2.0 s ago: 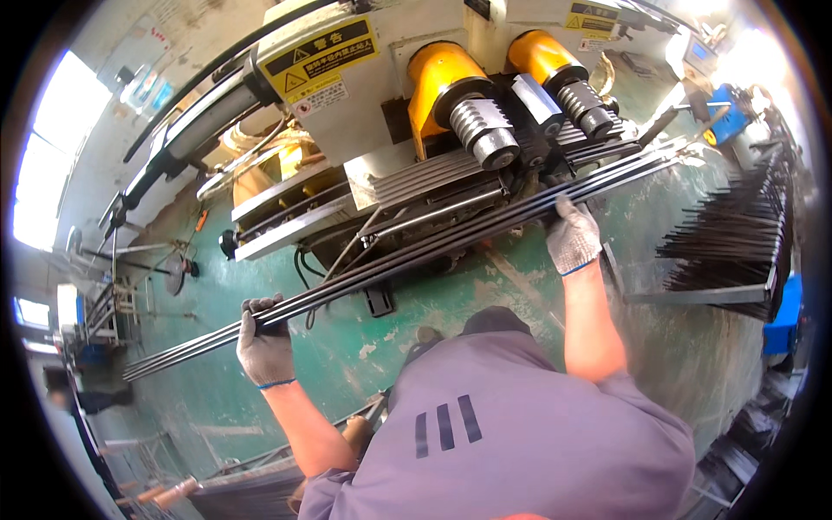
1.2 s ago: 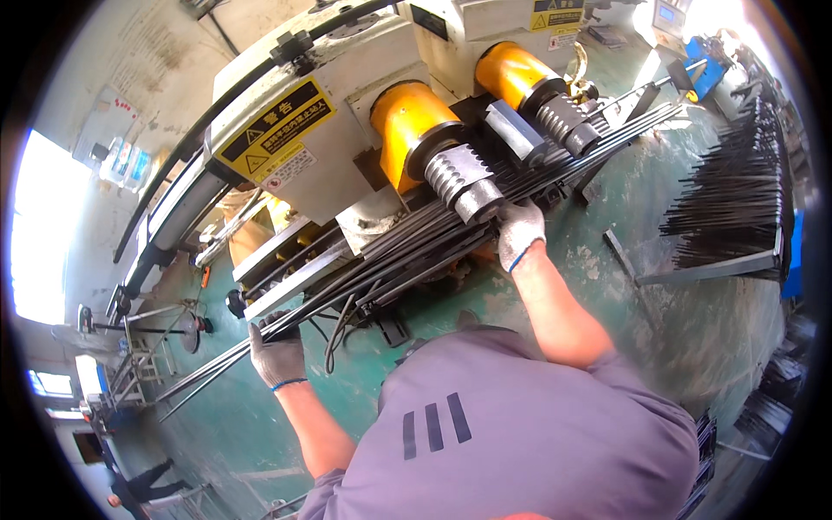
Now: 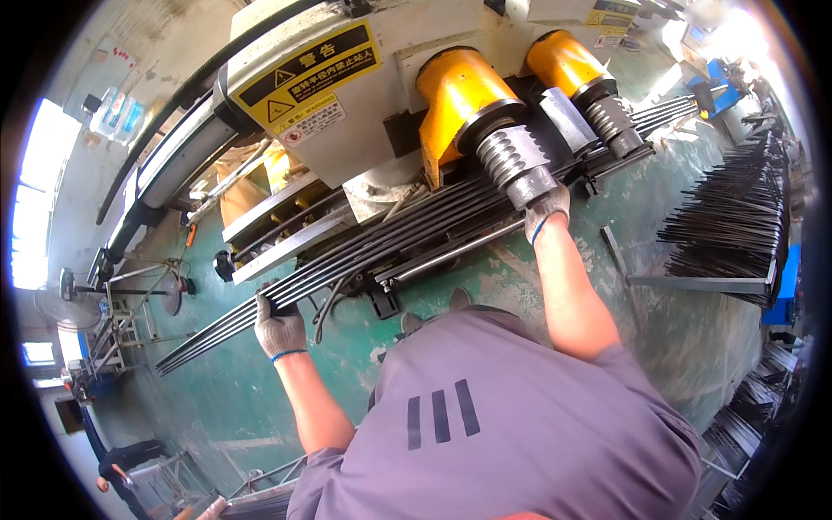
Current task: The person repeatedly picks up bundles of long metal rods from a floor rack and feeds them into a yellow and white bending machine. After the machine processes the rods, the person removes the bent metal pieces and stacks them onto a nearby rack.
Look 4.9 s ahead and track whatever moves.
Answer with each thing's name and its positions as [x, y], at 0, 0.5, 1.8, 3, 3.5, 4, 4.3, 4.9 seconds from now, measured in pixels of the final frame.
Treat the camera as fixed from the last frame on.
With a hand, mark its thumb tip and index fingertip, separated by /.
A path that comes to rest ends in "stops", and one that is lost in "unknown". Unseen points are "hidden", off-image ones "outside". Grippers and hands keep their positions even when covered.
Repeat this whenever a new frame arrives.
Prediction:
bundle of dark metal rods: [455, 213] [452, 213] [299, 282] [336, 264] [464, 204] [464, 204] [464, 204] [530, 161]
left hand: [257, 298]/[262, 287] [279, 285]/[292, 267] [176, 361]/[184, 348] [182, 354]/[184, 339] [258, 357]/[271, 344] [341, 301]/[348, 289] [353, 298]/[359, 283] [298, 289]/[313, 264]
right hand: [539, 173]/[525, 162] [553, 203]/[550, 210] [549, 300]/[541, 299] [518, 319]/[516, 321] [527, 280]/[528, 280] [536, 267]/[536, 269] [550, 259]/[549, 259] [582, 164]/[569, 159]

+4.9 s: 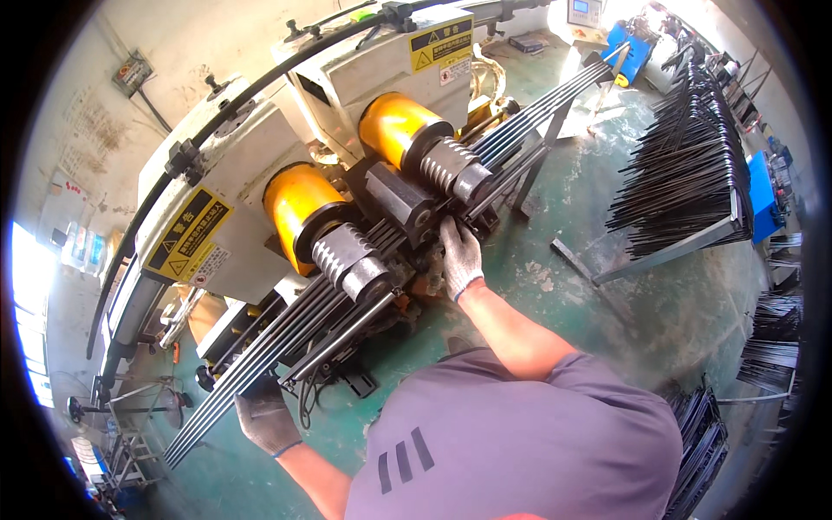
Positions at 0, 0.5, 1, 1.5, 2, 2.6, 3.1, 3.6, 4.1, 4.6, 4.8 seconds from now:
bundle of dark metal rods: [387, 239] [387, 239] [384, 239] [388, 236] [384, 237] [383, 238] [382, 238] [388, 244] [386, 248] [399, 250] [407, 267]
left hand: [236, 396]/[242, 375] [155, 388]/[164, 366] [100, 263]/[100, 232] [228, 64]/[217, 58] [227, 66]/[209, 67] [228, 65]/[209, 68] [200, 90]/[191, 83] [211, 108]/[179, 107] [193, 132]/[184, 120] [205, 142]/[199, 138] [187, 217]/[179, 210]
right hand: [444, 219]/[436, 216] [439, 200]/[426, 203] [426, 185]/[426, 175] [430, 181]/[430, 175] [424, 184]/[423, 180] [422, 185]/[423, 178] [421, 186]/[419, 179] [428, 205]/[419, 210] [420, 205]/[413, 202] [426, 201]/[417, 200] [447, 203]/[440, 204]

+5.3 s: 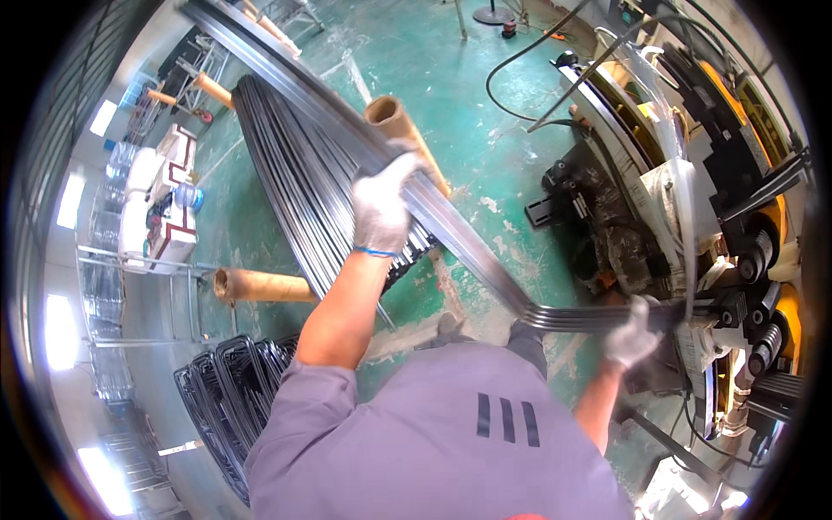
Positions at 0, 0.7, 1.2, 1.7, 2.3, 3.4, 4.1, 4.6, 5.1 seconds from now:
bundle of dark metal rods: [585, 318] [441, 336] [427, 328] [429, 324] [429, 324] [429, 324] [429, 324] hidden hidden
bundle of dark metal rods: hidden hidden hidden hidden hidden [416, 251] [581, 328] [709, 290] [714, 242]
left hand: [416, 160]/[416, 151] [326, 268]/[326, 266] [338, 296]/[335, 289] [350, 329]/[348, 322] [346, 325]/[345, 316] [365, 185]/[377, 189] [465, 133]/[481, 128] [671, 135]/[676, 132] [657, 100]/[665, 99]
right hand: [635, 303]/[641, 301] [462, 305]/[466, 305] [427, 278]/[441, 267] [383, 260]/[395, 249] [383, 263]/[389, 260] [538, 431]/[553, 421] [661, 465]/[663, 461] [709, 385]/[714, 376] [727, 325]/[727, 319]

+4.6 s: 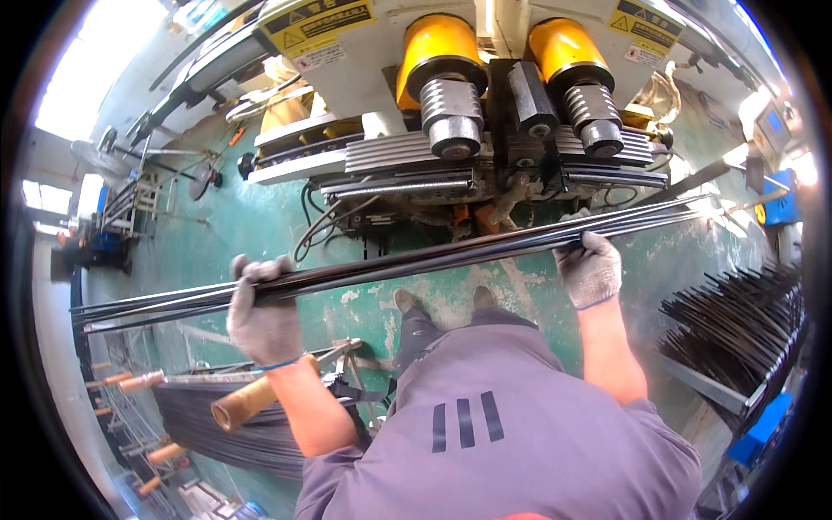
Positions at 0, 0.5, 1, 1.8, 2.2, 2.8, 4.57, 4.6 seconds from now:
bundle of dark metal rods: [442, 257] [429, 204] [446, 191] [446, 169] [443, 174] [439, 172] stops
left hand: [249, 281]/[251, 261] [246, 205]/[250, 187] [215, 199]/[221, 189] [271, 170]/[283, 163] [266, 173]/[276, 164] [260, 174]/[273, 167] [178, 232]/[193, 224] [184, 238]/[200, 230]
right hand: [586, 232]/[582, 215] [523, 192]/[519, 183] [521, 168]/[519, 164] [500, 153]/[502, 143] [500, 175]/[503, 169] [516, 221]/[513, 218] [481, 280]/[482, 281] [485, 281]/[486, 282]

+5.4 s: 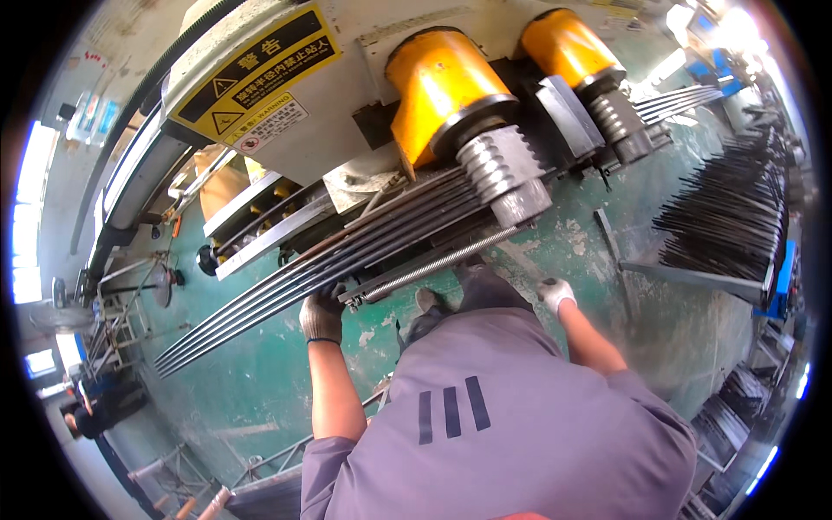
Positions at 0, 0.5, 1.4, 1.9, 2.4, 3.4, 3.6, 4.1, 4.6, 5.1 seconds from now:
bundle of dark metal rods: [442, 205] [442, 205] [515, 157] [514, 157] [518, 160] [515, 154] [513, 156] [510, 167] [515, 168] [516, 174]
left hand: [319, 285]/[328, 274] [304, 302]/[320, 292] [134, 307]/[148, 270] outside unknown
right hand: [540, 287]/[542, 286] [548, 242]/[546, 237] [573, 136]/[555, 125] [559, 119]/[552, 108] [562, 119]/[556, 112] [557, 117]/[551, 108] [552, 116]/[547, 109] [550, 129]/[540, 124] [543, 139]/[538, 128] [543, 139]/[536, 128]

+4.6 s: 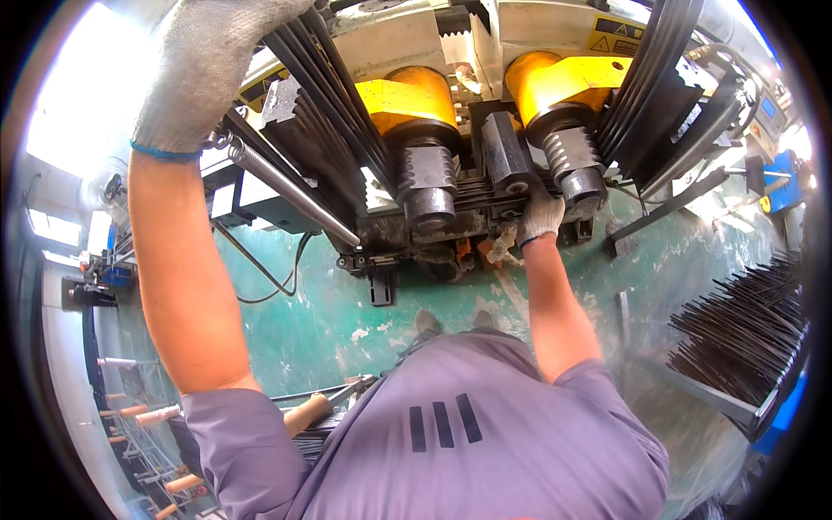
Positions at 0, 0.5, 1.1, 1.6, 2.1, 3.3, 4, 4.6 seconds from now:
bundle of dark metal rods: hidden [413, 461] [413, 461] [413, 461] [413, 461] [417, 466] outside outside
bundle of dark metal rods: [474, 194] [473, 194] [467, 274] [386, 470] [422, 470] [420, 467] outside outside
left hand: outside outside [194, 213]/[188, 174] [273, 508]/[266, 506] [342, 513]/[343, 514] [403, 492]/[408, 494] outside outside
right hand: [526, 181]/[525, 170] [524, 179]/[523, 169] [543, 218]/[538, 209] [402, 393]/[399, 386] [406, 440]/[407, 436] [367, 445]/[367, 443] [402, 519]/[404, 516] outside

